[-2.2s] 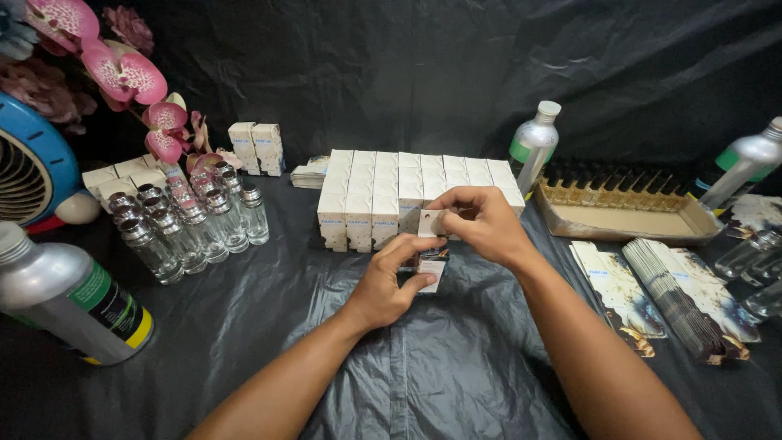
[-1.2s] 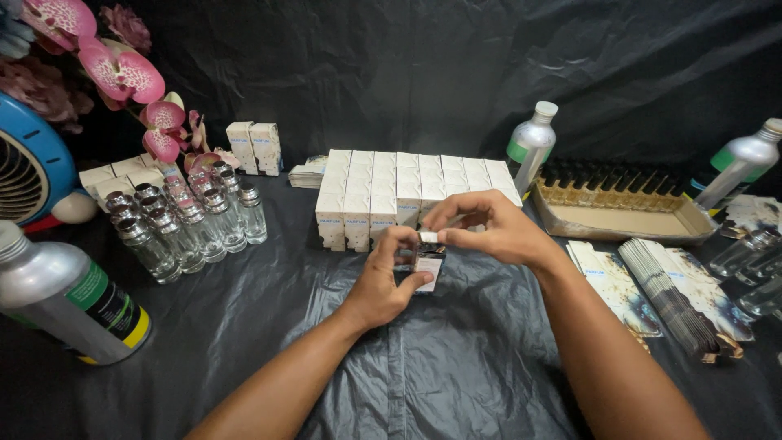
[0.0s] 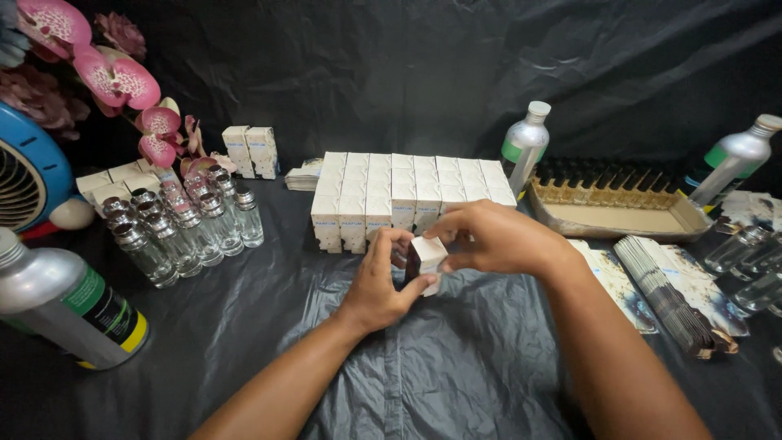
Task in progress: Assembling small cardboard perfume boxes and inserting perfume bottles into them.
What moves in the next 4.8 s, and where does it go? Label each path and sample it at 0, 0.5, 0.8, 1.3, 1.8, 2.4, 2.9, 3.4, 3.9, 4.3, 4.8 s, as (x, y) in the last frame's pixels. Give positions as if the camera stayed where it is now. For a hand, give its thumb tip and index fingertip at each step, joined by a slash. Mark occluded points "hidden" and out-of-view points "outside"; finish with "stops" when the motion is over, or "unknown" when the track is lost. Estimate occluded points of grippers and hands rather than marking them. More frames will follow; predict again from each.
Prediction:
small printed perfume box: (425, 263) (415, 225) (407, 227) (404, 228) (404, 229) (408, 228) stops
small printed perfume box: (617, 287) (617, 287) (617, 287) (617, 287) (617, 287) (617, 287) (617, 287) (617, 287) (623, 291) (653, 265) (600, 205)
left hand: (435, 279)/(409, 239) (377, 229)/(380, 208) (384, 230)/(383, 208) (402, 229)/(397, 209) (402, 224)/(397, 213) (453, 227)/(450, 226) (576, 286)/(574, 281) (595, 292)/(594, 289) (598, 291)/(603, 288) (629, 263)/(618, 256) (633, 205)/(604, 211)
right hand: (444, 269)/(440, 247) (423, 233)/(425, 212) (418, 231)/(413, 215) (412, 234)/(410, 213) (413, 234)/(410, 213) (464, 232)/(466, 212) (605, 278)/(628, 268) (609, 290)/(633, 278) (625, 282)/(635, 270) (663, 262)/(668, 261) (586, 246)/(585, 191)

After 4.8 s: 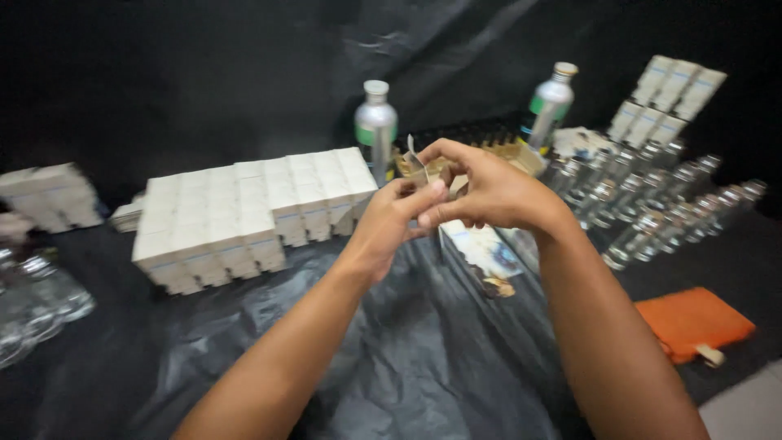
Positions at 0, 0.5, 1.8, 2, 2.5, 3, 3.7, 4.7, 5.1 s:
small printed perfume box: (423, 183) (306, 228) (262, 236) (251, 231) (259, 237) (251, 236) (271, 280) (247, 237) (261, 242)
left hand: (449, 177)/(439, 185) (329, 205)/(318, 199) (275, 205)/(278, 201) (262, 200)/(264, 194) (275, 204)/(273, 200) (266, 201)/(263, 205) (288, 268)/(283, 239) (249, 199)/(249, 219) (273, 206)/(270, 225)
right hand: (426, 225)/(418, 169) (323, 196)/(331, 143) (300, 210)/(309, 171) (291, 227)/(298, 176) (299, 201)/(311, 161) (292, 262)/(289, 213) (297, 252)/(291, 191) (288, 262)/(295, 243) (289, 209)/(298, 204)

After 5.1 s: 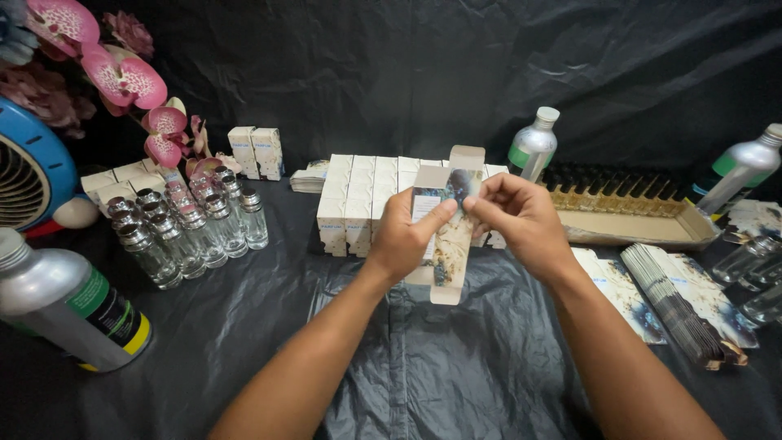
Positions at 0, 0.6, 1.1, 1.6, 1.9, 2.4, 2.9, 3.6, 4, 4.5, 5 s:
small printed perfume box: (445, 225) (440, 224) (436, 220) (437, 224) (438, 224) (442, 224) (434, 231) (430, 240) stops
left hand: (464, 197)/(455, 212) (452, 202)/(445, 218) (451, 191)/(444, 209) (451, 201)/(445, 216) (453, 194)/(446, 211) (455, 226)/(445, 202) (449, 241)/(430, 203) (440, 250)/(420, 198) (439, 247)/(416, 195) stops
right hand: (464, 203)/(471, 201) (463, 206)/(465, 207) (448, 252)/(459, 240) (454, 225)/(461, 220) (449, 257)/(459, 242) (460, 221)/(457, 219) (461, 138)/(444, 164) (425, 183)/(425, 180) (425, 184)/(424, 181) (433, 182)/(424, 177) (436, 182)/(425, 178)

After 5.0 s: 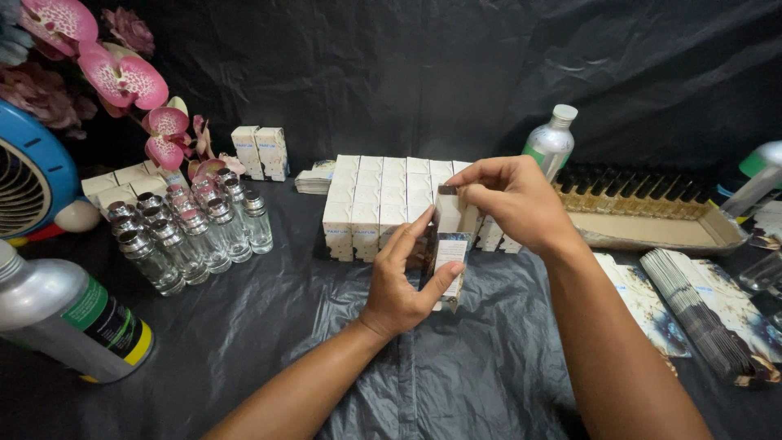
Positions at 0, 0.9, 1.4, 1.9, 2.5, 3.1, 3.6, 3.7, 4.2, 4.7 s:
left hand: (458, 266)/(431, 208) (457, 265)/(432, 209) (458, 266)/(431, 208) (458, 267)/(431, 207) (457, 266)/(429, 208) (459, 267)/(428, 211) (456, 264)/(427, 208) (455, 264)/(426, 207) (456, 265)/(431, 205) (452, 257)/(444, 219)
right hand: (456, 191)/(444, 186) (443, 193)/(443, 193) (453, 194)/(446, 190) (456, 192)/(444, 188) (459, 193)/(446, 189) (459, 201)/(445, 190) (471, 183)/(456, 176) (470, 195)/(455, 181) (459, 219)/(470, 183) (459, 184)/(448, 192)

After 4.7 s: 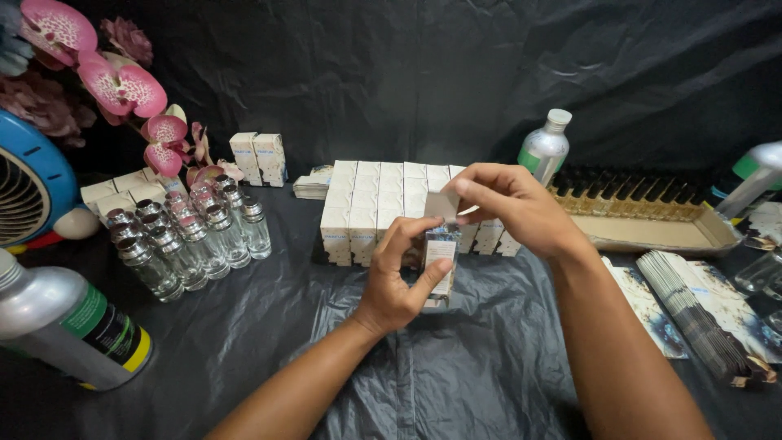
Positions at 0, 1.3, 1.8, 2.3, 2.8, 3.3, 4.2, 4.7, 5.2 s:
small printed perfume box: (439, 257) (419, 228) (454, 208) (543, 239) (554, 258) (555, 256) (507, 257) (464, 272) (451, 281)
small amber perfume bottle with black cap: hidden hidden hidden hidden hidden (561, 195) (559, 164) (474, 250) hidden
left hand: (448, 258)/(440, 221) (416, 216)/(380, 203) (442, 230)/(431, 199) (542, 269)/(532, 240) (561, 275)/(547, 245) (562, 274)/(549, 246) (513, 276)/(503, 248) (476, 287)/(460, 257) (460, 297)/(445, 262)
right hand: (454, 187)/(443, 195) (440, 259)/(435, 198) (474, 228)/(492, 124) (585, 188)/(564, 162) (586, 189)/(577, 180) (570, 194)/(558, 184) (584, 146)/(584, 133) (473, 249)/(471, 238) (455, 265)/(448, 262)

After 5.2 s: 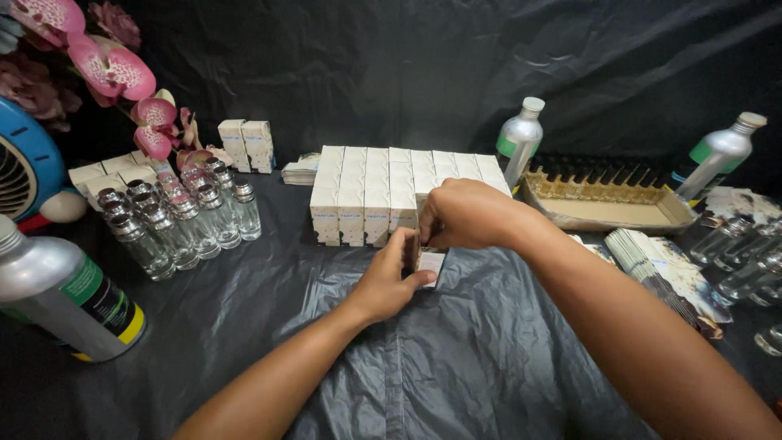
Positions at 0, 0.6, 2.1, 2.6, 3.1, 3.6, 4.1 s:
left hand: (435, 276)/(422, 245) (433, 272)/(409, 220) (436, 275)/(440, 237) (436, 274)/(440, 236) (436, 277)/(439, 240) (432, 269)/(435, 231) (430, 271)/(433, 235)
right hand: (430, 245)/(424, 243) (453, 209)/(451, 199) (428, 188)/(421, 199) (423, 194)/(418, 209) (421, 209)/(422, 210) stops

